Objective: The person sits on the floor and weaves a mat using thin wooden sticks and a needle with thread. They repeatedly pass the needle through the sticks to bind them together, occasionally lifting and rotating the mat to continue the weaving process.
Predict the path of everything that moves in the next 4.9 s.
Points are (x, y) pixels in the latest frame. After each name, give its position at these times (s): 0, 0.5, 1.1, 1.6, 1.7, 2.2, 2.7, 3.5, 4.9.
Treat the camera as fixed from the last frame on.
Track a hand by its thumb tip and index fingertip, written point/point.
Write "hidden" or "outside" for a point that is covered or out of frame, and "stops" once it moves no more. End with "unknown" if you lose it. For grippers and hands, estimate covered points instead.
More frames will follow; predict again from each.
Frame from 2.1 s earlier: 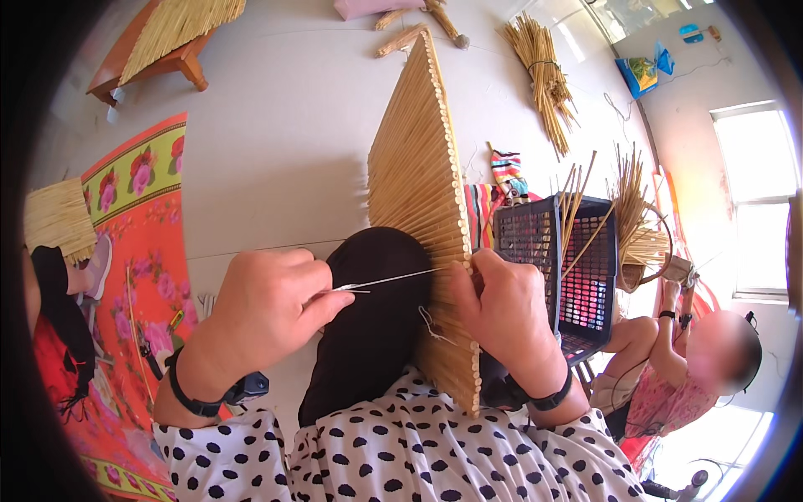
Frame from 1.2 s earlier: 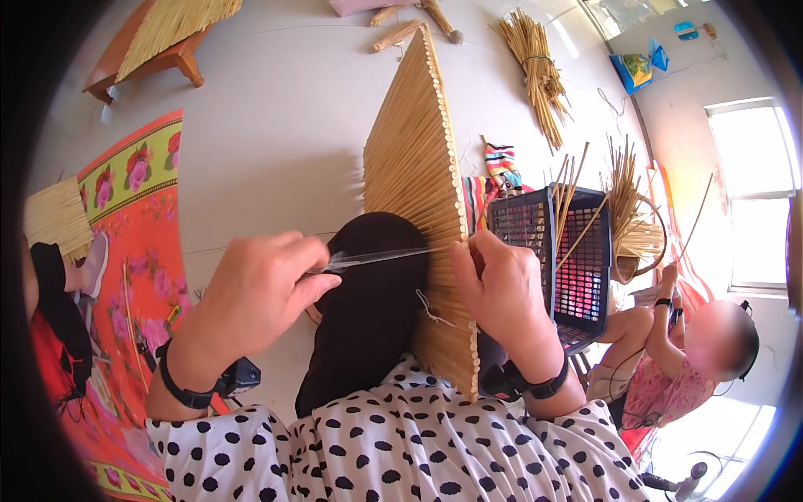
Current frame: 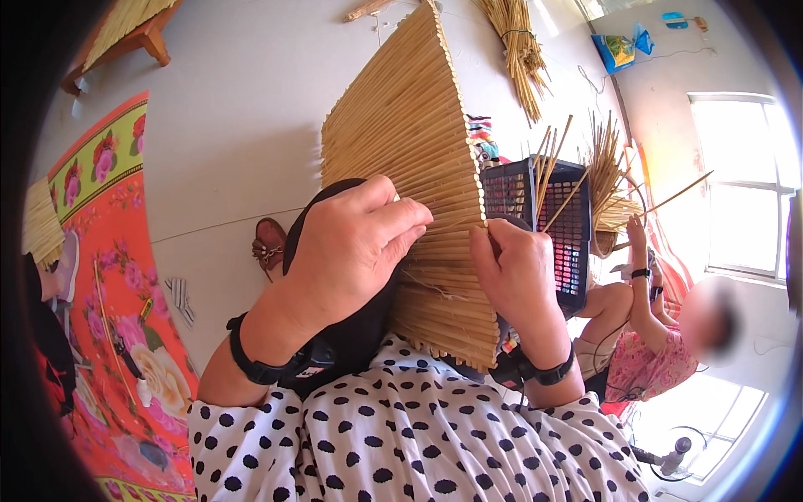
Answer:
woven stick mat: (412, 169) (413, 171) (413, 171) (409, 168) (404, 166) (396, 175) (424, 169) (433, 173) (434, 171)
needle with white thread: (422, 235) (445, 235) (453, 236) (425, 240) (419, 241) (388, 245) (375, 237) (379, 242) (377, 234)
left hand: (416, 228)/(419, 218) (412, 239)/(425, 230) (417, 238)/(431, 229) (419, 247)/(427, 238) (417, 247)/(414, 246) (385, 245)/(386, 241) (360, 245)/(367, 237) (358, 247)/(373, 236) (360, 238)/(364, 233)
right hand: (472, 231)/(491, 252) (480, 235)/(490, 249) (481, 238)/(487, 242) (472, 241)/(485, 252) (463, 242)/(478, 253) (427, 260)/(441, 234) (429, 303)/(446, 238) (437, 311)/(444, 246) (423, 306)/(445, 226)

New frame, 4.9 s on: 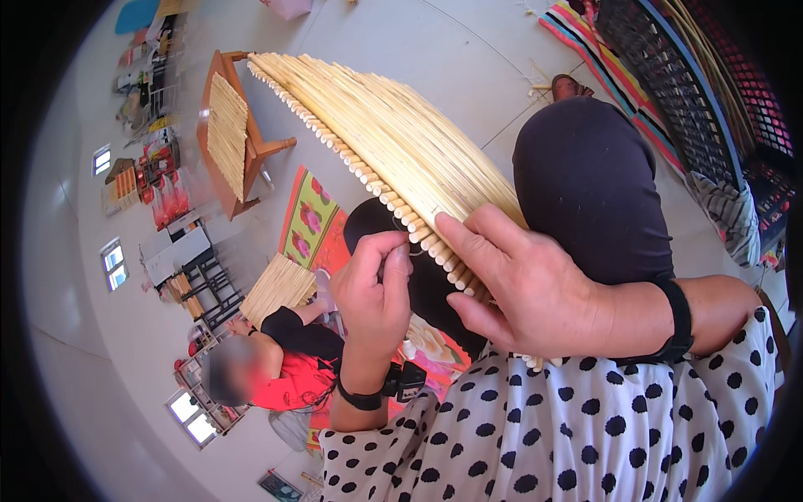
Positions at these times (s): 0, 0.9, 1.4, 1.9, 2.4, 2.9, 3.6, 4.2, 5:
woven stick mat: (395, 163) (394, 165) (403, 159) (405, 154) (407, 149) (402, 143) (407, 147) (438, 169) (408, 178)
needle with white thread: (415, 235) (431, 210) (437, 200) (437, 200) (440, 196) (436, 196) (448, 187) hidden hidden
left hand: (399, 248)/(402, 241) (374, 234)/(363, 206) (331, 241)/(342, 203) (371, 210)/(355, 179) (388, 198)/(354, 175) (412, 189)/(358, 175) (417, 184)/(388, 151) (432, 261)/(382, 210) (579, 328)/(475, 217)
right hand: (462, 301)/(441, 212) (456, 312)/(440, 225) (463, 305)/(449, 223) (468, 306)/(453, 224) (470, 305)/(456, 224) (465, 310)/(453, 230) (468, 305)/(449, 227) (506, 271)/(498, 197) (492, 266)/(490, 161)

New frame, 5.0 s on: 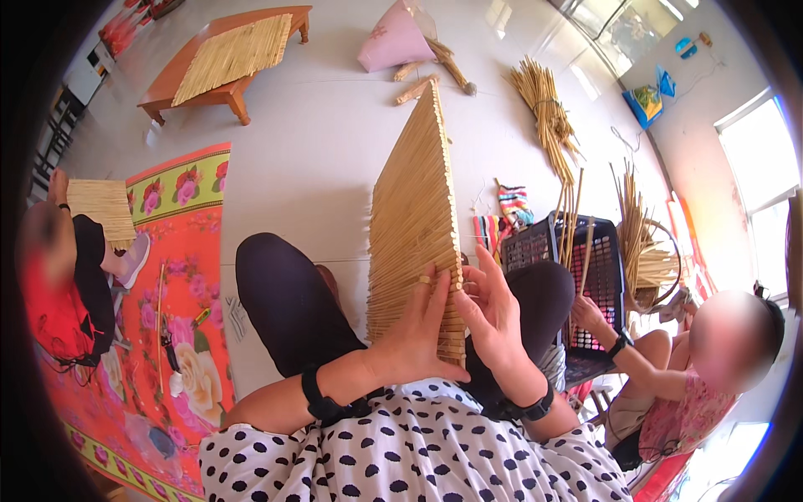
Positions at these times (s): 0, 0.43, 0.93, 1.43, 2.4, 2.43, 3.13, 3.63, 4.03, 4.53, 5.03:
woven stick mat: (417, 226) (387, 208) (314, 185) (319, 92) (348, 85) (355, 72) (400, 94) (406, 88) (405, 75) (397, 67) (397, 55)
needle with white thread: hidden hidden (306, 114) (310, 55) hidden hidden hidden hidden hidden hidden hidden
left hand: (463, 376)/(439, 272) (454, 354)/(415, 257) (287, 210)/(274, 189) (175, 165)/(167, 133) (192, 60)/(163, 34) (196, 76)/(169, 57) (215, 119)/(231, 128) (213, 118)/(226, 120) (217, 119)/(229, 126) (218, 118)/(226, 131) (198, 124)/(211, 121)
right hand: (455, 297)/(479, 248) (449, 300)/(438, 251) (401, 234)/(392, 215) (466, 130)/(502, 86) (452, 131)/(451, 143) (465, 124)/(460, 136) (533, 112)/(508, 116) (544, 137)/(522, 120) (527, 137)/(521, 130) (522, 127)/(523, 122) (511, 111)/(513, 105)

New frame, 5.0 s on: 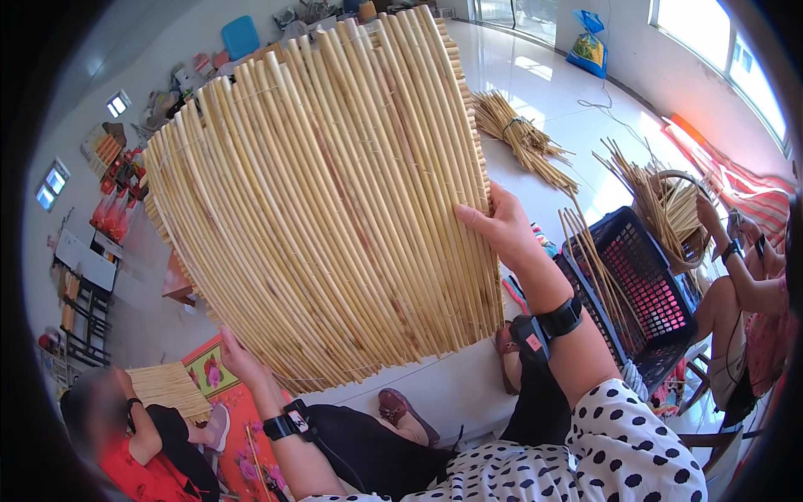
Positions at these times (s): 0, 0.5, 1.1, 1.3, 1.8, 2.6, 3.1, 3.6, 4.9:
woven stick mat: (336, 207) (315, 163) (331, 287) (327, 286) (334, 277) (340, 218) (326, 194) (338, 199) (330, 195)
left hand: (219, 328)/(229, 318) (259, 291)/(265, 275) (223, 355)/(242, 321) (221, 362)/(238, 328) (216, 373)/(232, 337) (204, 361)/(221, 325) (225, 343)/(234, 313) (228, 342)/(237, 309) (221, 353)/(228, 317)
right hand: (457, 205)/(460, 190) (420, 232)/(431, 210) (428, 306)/(417, 303) (429, 309)/(419, 310) (457, 254)/(447, 245) (474, 198)/(453, 183) (484, 199)/(468, 177) (505, 174)/(461, 179) (512, 170)/(472, 174)

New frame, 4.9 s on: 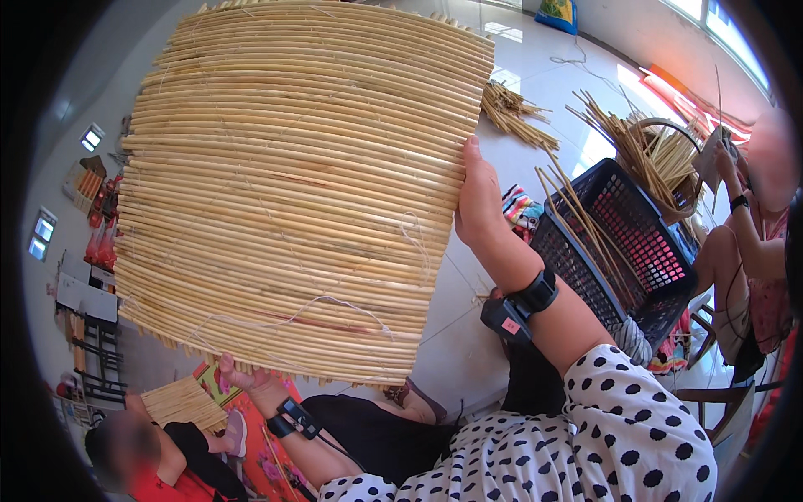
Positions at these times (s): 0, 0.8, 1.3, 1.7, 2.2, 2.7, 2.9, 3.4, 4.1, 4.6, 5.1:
woven stick mat: (295, 188) (298, 188) (282, 181) (280, 188) (314, 179) (350, 176) (345, 151) (342, 130) (362, 126) (364, 139) (366, 153)
left hand: (221, 359)/(223, 323) (225, 358)/(228, 327) (245, 352)/(237, 317) (260, 343)/(242, 307) (276, 309)/(263, 275) (293, 262)/(290, 236) (288, 265)/(283, 234) (287, 270)/(286, 230) (291, 236)/(315, 224) (287, 243)/(309, 229) (309, 258)/(320, 242)
right hand: (474, 133)/(434, 143) (465, 137)/(425, 155) (478, 138)/(445, 146) (496, 127)/(480, 133) (506, 117)/(497, 126) (527, 116)/(513, 120) (538, 102)/(526, 108) (549, 100)/(535, 103) (551, 101)/(534, 101) (539, 111)/(522, 111) (517, 127)/(501, 122)

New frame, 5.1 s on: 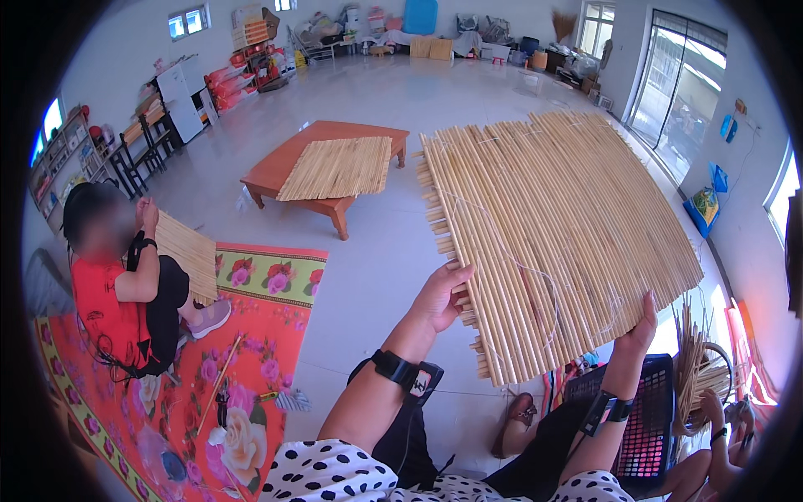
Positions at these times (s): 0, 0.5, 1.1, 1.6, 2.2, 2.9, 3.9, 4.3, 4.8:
woven stick mat: (558, 232) (552, 236) (526, 234) (530, 221) (527, 209) (534, 204) (519, 240) (506, 246) (495, 268)
left hand: (470, 266)/(477, 261) (462, 271)/(466, 260) (433, 264)/(442, 248) (394, 257)/(409, 245) (391, 263)/(398, 241) (389, 262)/(395, 236) (395, 249)/(410, 248) (397, 250)/(413, 249) (398, 255)/(406, 255)
right hand: (648, 291)/(638, 280) (641, 289)/(633, 277) (633, 277)/(622, 261) (626, 271)/(606, 255) (613, 273)/(590, 270) (610, 279)/(598, 279) (589, 283)/(588, 289) (597, 289)/(603, 284) (545, 318)/(547, 297)

